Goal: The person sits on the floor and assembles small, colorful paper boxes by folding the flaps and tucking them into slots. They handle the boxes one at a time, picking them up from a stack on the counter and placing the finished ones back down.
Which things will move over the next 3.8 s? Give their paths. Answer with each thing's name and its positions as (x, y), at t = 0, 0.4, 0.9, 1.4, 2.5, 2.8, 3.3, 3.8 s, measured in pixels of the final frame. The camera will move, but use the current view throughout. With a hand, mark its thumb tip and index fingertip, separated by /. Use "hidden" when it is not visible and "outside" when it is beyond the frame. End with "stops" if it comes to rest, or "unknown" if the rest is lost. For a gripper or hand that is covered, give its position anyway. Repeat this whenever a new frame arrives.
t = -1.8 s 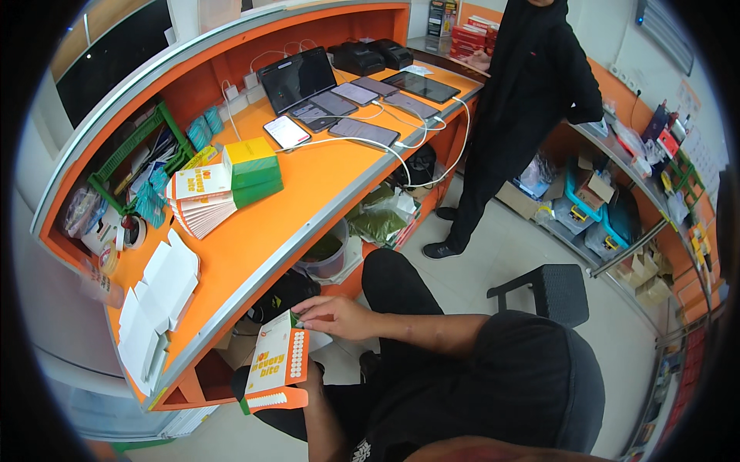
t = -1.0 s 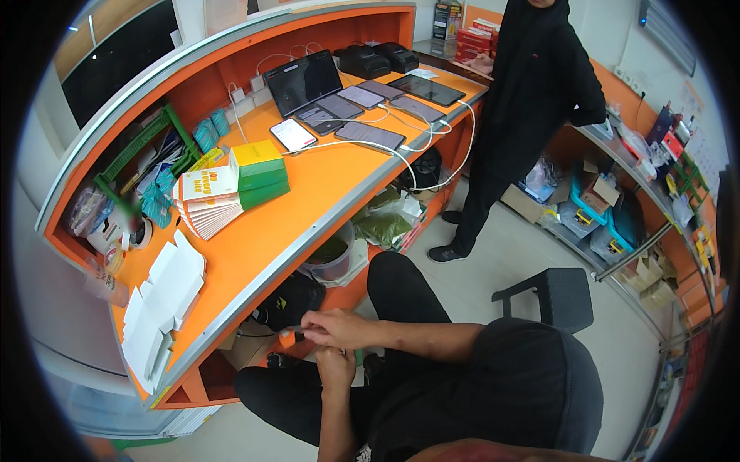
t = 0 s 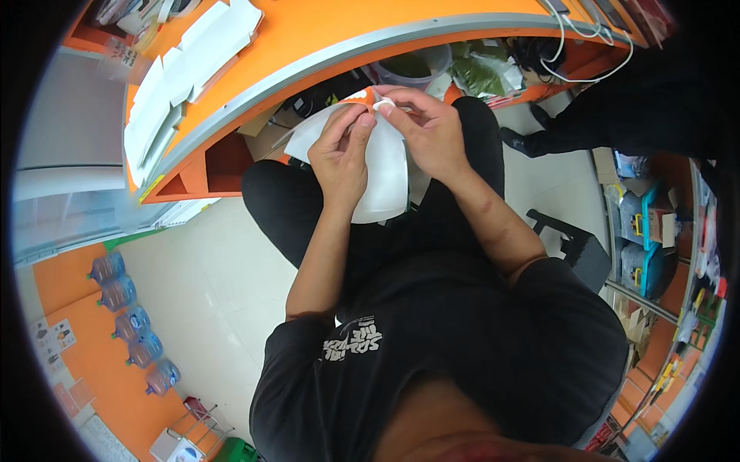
orange, green and yellow paper box: (372, 156) (372, 140) (368, 148) (354, 147) (383, 139) (382, 137) (379, 118) (379, 118)
left hand: (370, 121)/(364, 107) (374, 115)/(369, 105) (368, 118)/(368, 114) (365, 120)/(364, 111) (360, 141)/(349, 146) (347, 137)/(342, 147) (350, 140)/(350, 138) (351, 141)/(355, 137)
right hand: (384, 109)/(377, 95) (386, 105)/(379, 95) (389, 111)/(382, 105) (378, 125)/(371, 117) (382, 141)/(375, 135) (374, 151)/(373, 143) (375, 144)/(377, 137) (367, 142)/(369, 136)

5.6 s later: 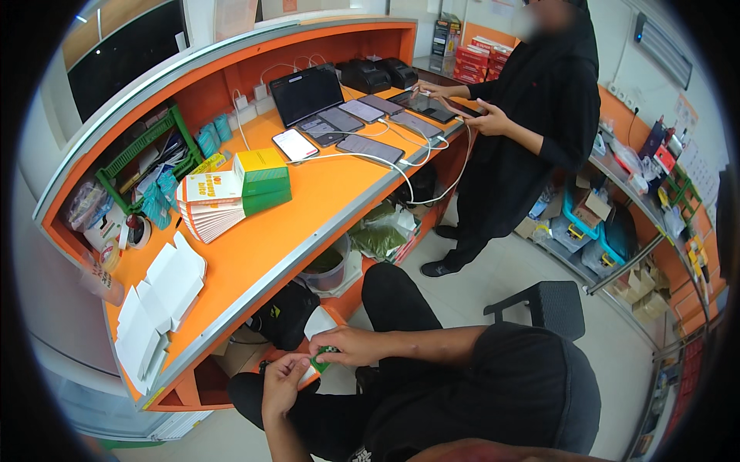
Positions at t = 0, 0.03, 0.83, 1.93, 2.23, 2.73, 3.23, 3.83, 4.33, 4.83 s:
orange, green and yellow paper box: (318, 344) (319, 347) (365, 370) (325, 330) (330, 338) (350, 353) (353, 357) (354, 356) (359, 352) (316, 333)
left hand: (306, 361)/(311, 360) (307, 363)/(312, 361) (363, 392)/(374, 388) (312, 342)/(299, 329) (305, 336)/(300, 329) (298, 326)/(312, 322) (295, 321)/(316, 320) (300, 316)/(316, 328) (309, 320)/(326, 333) (262, 360)/(255, 325)
right hand: (320, 362)/(316, 357) (323, 363)/(319, 358) (375, 392)/(369, 388) (318, 337)/(312, 340) (327, 334)/(312, 329) (326, 302)/(325, 309) (326, 297)/(339, 314) (325, 294)/(337, 311) (337, 286)/(346, 308) (353, 299)/(327, 317)

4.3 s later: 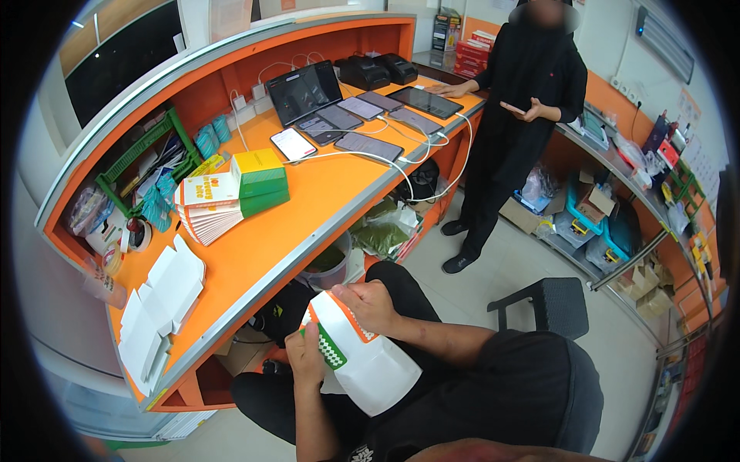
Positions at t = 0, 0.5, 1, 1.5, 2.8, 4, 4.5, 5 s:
orange, green and yellow paper box: (358, 352) (315, 333) (308, 341) (310, 344) (237, 156) (222, 185) (229, 201) (234, 205)
left hand: (308, 321)/(326, 333) (262, 361)/(255, 326) (195, 322)/(258, 298) (217, 306)/(288, 314) (194, 145)/(185, 155) (180, 192)/(164, 194) (216, 203)/(212, 192) (223, 210)/(216, 193)
right hand: (336, 286)/(346, 308) (353, 299)/(327, 316) (356, 337)/(308, 298) (361, 352)/(310, 326) (256, 157)/(239, 125) (227, 194)/(222, 156) (217, 201)/(218, 170) (226, 201)/(222, 168)

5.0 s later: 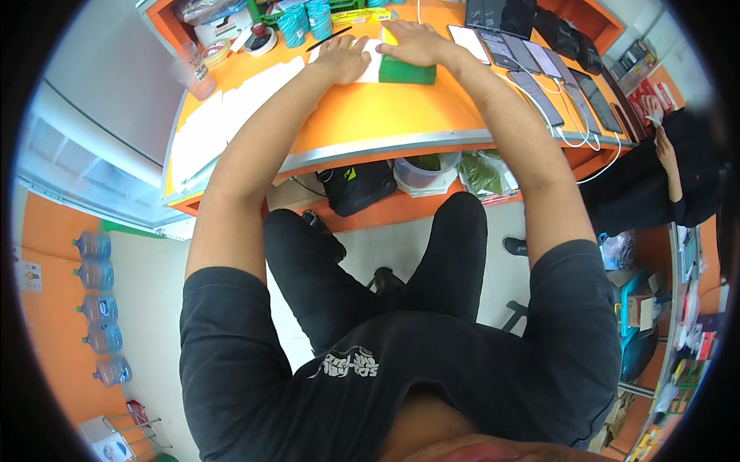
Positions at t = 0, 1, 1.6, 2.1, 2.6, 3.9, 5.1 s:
orange, green and yellow paper box: (382, 60) (390, 64) (387, 55) (390, 50) (393, 41) stops
orange, green and yellow paper box: (225, 119) (225, 119) (225, 119) (233, 123) (226, 122) (426, 215) (387, 247)
left hand: (367, 58)/(366, 40) (380, 52)/(379, 46) outside (203, 163)/(202, 152) (188, 135)/(185, 140) (347, 266)/(347, 247) (358, 244)/(358, 226)
right hand: (377, 53)/(387, 22) (383, 44)/(397, 24) (390, 43)/(401, 24) (388, 39)/(394, 17) (282, 70)/(274, 45) (375, 285)/(374, 273) (377, 237)/(382, 221)

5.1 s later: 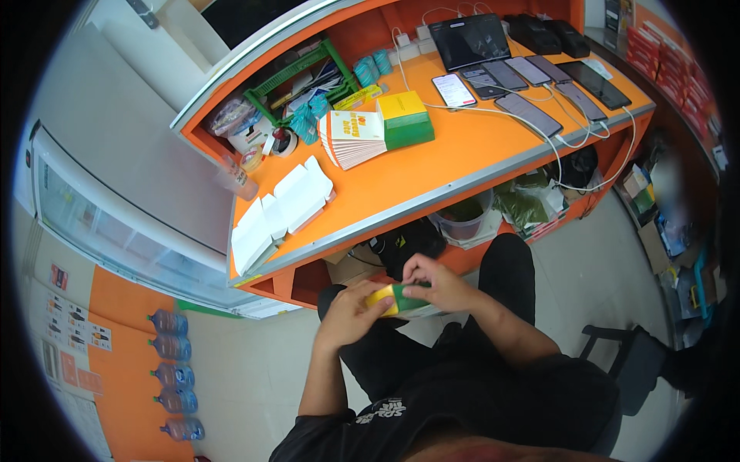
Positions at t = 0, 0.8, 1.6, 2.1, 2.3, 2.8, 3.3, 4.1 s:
orange, green and yellow paper box: (402, 300) (402, 262) (405, 273) (400, 268) (401, 268) (398, 268) (396, 266) (394, 261)
left hand: (388, 302)/(387, 287) (392, 264)/(391, 257) (393, 271)/(398, 262) (399, 273)/(398, 270) (402, 273)/(401, 267) (402, 275)/(399, 268) (405, 277)/(401, 269) (384, 261)/(383, 255)
right hand: (405, 293)/(407, 279) (417, 278)/(419, 267) (421, 265)/(415, 260) (419, 265)/(414, 259) (418, 264)/(413, 257) (412, 269)/(409, 265) (414, 273)/(409, 266) (406, 281)/(411, 262)

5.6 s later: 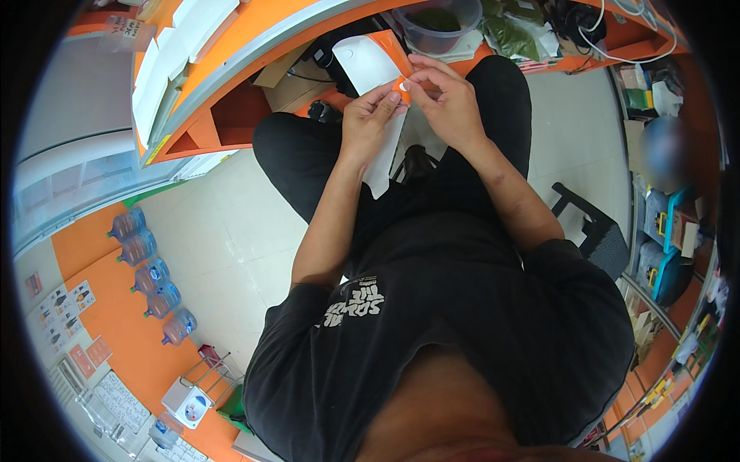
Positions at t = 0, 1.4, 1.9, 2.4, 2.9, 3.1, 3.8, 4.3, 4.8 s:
orange, green and yellow paper box: (384, 92) (450, 88) (377, 84) (354, 98) (325, 113) (323, 121) (305, 106) (368, 113) (369, 127)
left hand: (395, 93)/(401, 82) (236, 129)/(256, 125) (278, 133)/(271, 125) (365, 80)/(367, 79) (365, 99)/(356, 84) (356, 103)/(350, 89) (371, 98)/(362, 92) (348, 106)/(357, 95) (358, 99)/(349, 87)
right hand: (411, 84)/(409, 80) (459, 70)/(457, 64) (422, 74)/(433, 68) (394, 101)/(396, 88) (387, 91)/(383, 83) (381, 92)/(377, 84) (375, 120)/(373, 87) (387, 94)/(385, 75) (374, 101)/(371, 84)

